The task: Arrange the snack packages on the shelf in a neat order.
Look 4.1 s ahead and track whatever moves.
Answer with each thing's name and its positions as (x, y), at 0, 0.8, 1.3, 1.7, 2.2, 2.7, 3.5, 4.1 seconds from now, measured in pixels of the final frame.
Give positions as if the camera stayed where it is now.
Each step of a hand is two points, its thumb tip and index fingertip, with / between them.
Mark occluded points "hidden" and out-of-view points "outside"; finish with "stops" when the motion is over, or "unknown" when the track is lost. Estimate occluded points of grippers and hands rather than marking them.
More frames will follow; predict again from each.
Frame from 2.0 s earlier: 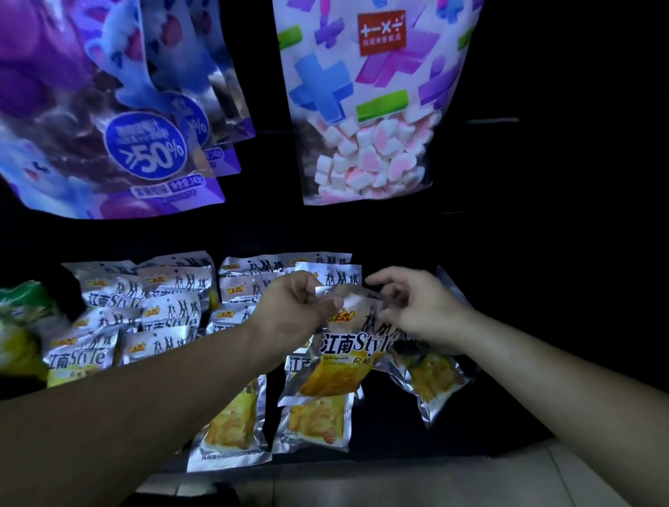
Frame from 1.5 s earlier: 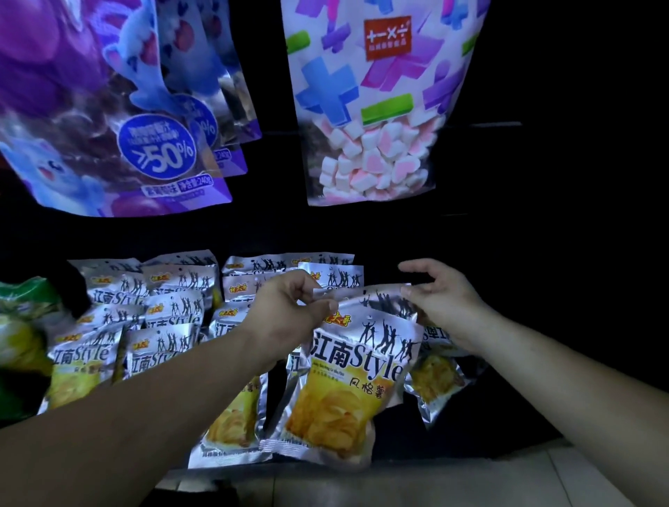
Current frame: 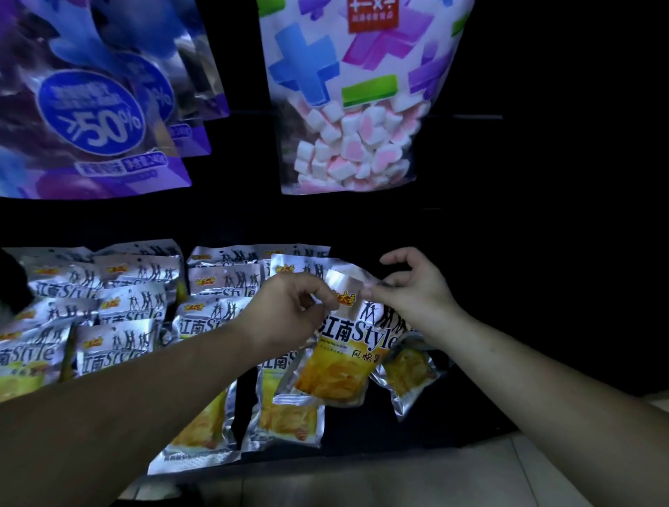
silver and yellow snack packets: (343, 345) (311, 345) (309, 306) (334, 327) (324, 318) (347, 255) (325, 365) (317, 371)
silver and yellow snack packet: hidden (381, 315) (408, 321) (398, 328) (391, 319) (386, 358) (382, 360) (364, 363)
left hand: (321, 304)/(337, 306) (292, 314)/(286, 299) (288, 275)/(277, 260) (311, 285)/(301, 258) (298, 279)/(295, 259) (313, 284)/(314, 263) (346, 303)/(345, 285) (318, 295)/(309, 271)
right hand: (356, 290)/(379, 263) (375, 342)/(374, 338) (406, 291)/(407, 261) (405, 282)/(402, 283) (400, 289)/(409, 267) (412, 286)/(414, 284) (395, 281)/(400, 280) (422, 298)/(431, 289)

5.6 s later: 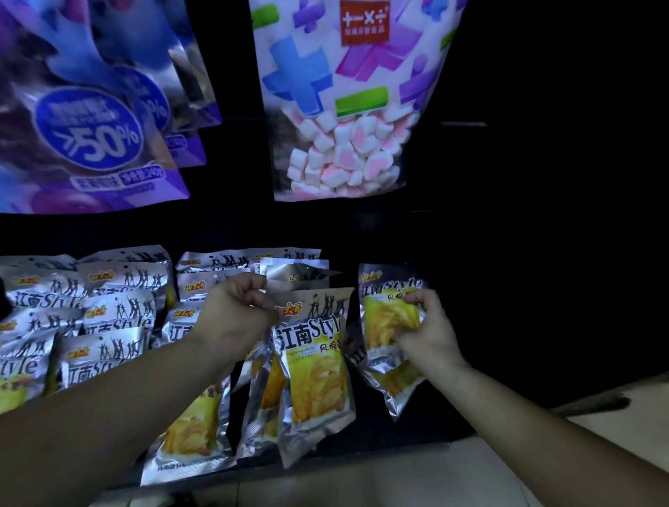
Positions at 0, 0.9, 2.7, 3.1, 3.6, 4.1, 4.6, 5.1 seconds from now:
silver and yellow snack packets: (274, 376) (343, 273) (339, 282) (368, 256) (367, 250) stops
silver and yellow snack packet: (314, 368) (343, 310) (371, 292) (382, 269) (375, 269) stops
silver and yellow snack packet: (390, 316) (374, 375) (376, 361) (383, 325) (371, 317) (372, 313) (367, 289) (367, 289)
silver and yellow snack packet: (397, 384) (397, 384) (397, 384) (397, 384) (397, 384) (397, 384) (428, 392) (430, 408)
left hand: (280, 315)/(278, 296) (340, 309)/(341, 310) (337, 313)/(340, 298) (362, 283)/(358, 271) (342, 265)/(328, 245) (377, 349)/(374, 324) (403, 392)/(403, 364) (401, 443)/(412, 412)
right hand: (398, 331)/(403, 300) (363, 328)/(399, 291) (410, 385)/(401, 358) (395, 318)/(404, 310) (373, 340)/(367, 302) (396, 333)/(383, 309) (411, 360)/(400, 338) (428, 404)/(419, 374)

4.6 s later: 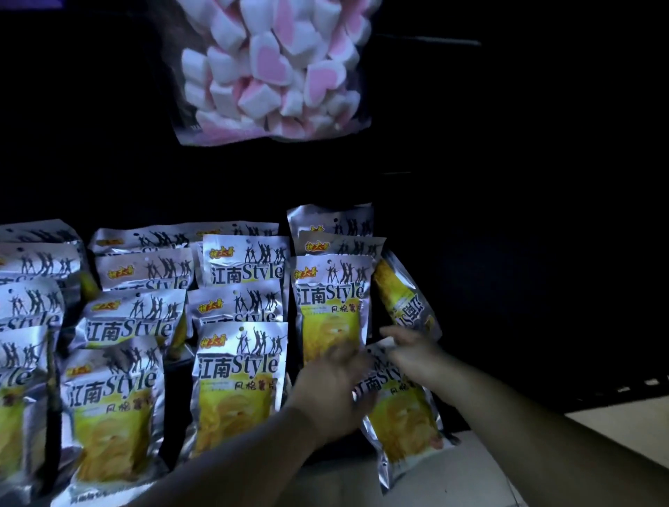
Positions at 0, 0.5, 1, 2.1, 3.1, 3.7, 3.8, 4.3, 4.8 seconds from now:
silver and yellow snack packet: (400, 413) (391, 407) (394, 421) (332, 343) (353, 337) (346, 306) stops
silver and yellow snack packet: (405, 296) (405, 296) (405, 296) (405, 296) (402, 295) (410, 326) (409, 324) (409, 329) (367, 360)
left hand: (377, 391)/(377, 357) (375, 448)/(388, 410) (368, 427)/(389, 426) (319, 391)/(336, 345) (350, 379)/(356, 305) (447, 436)/(440, 408) (459, 422)/(448, 401) (446, 392)/(459, 396) (368, 316)/(377, 325)
right hand: (386, 351)/(375, 325) (406, 403)/(396, 366) (413, 431)/(403, 411) (356, 375)/(347, 345) (411, 358)/(406, 332) (400, 360)/(400, 334) (404, 353)/(406, 327) (414, 340)/(409, 313) (371, 402)/(373, 330)

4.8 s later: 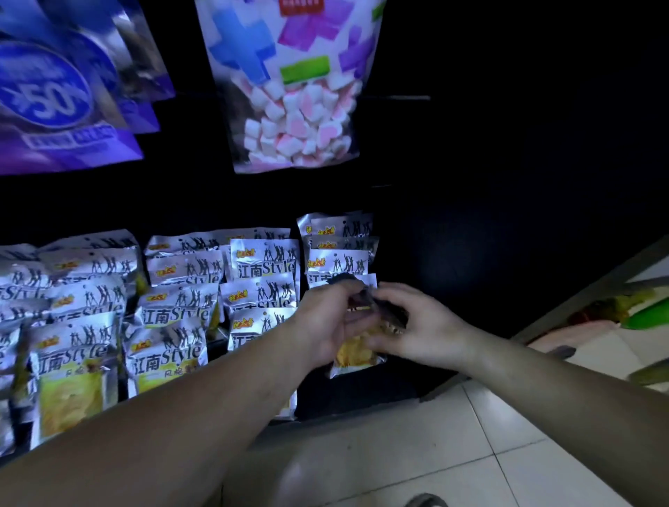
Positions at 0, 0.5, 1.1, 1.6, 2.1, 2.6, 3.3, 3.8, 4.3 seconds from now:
silver and yellow snack packet: (364, 319) (359, 345) (345, 339) (351, 354) (356, 330) (355, 335) (355, 336) (358, 343) (359, 337)
left hand: (363, 285)/(369, 292) (330, 342)/(325, 331) (325, 363)/(329, 335) (343, 388)/(340, 342) (328, 380)/(338, 337) (328, 376)/(342, 339) (332, 385)/(341, 338) (343, 393)/(356, 340) (358, 378)/(359, 333)
right hand: (367, 341)/(367, 296) (379, 300)/(378, 282) (359, 321)/(336, 296) (354, 383)/(367, 381) (373, 386)/(361, 357) (380, 386)/(373, 359) (377, 388)/(361, 339) (375, 382)/(369, 335) (375, 366)/(373, 334)

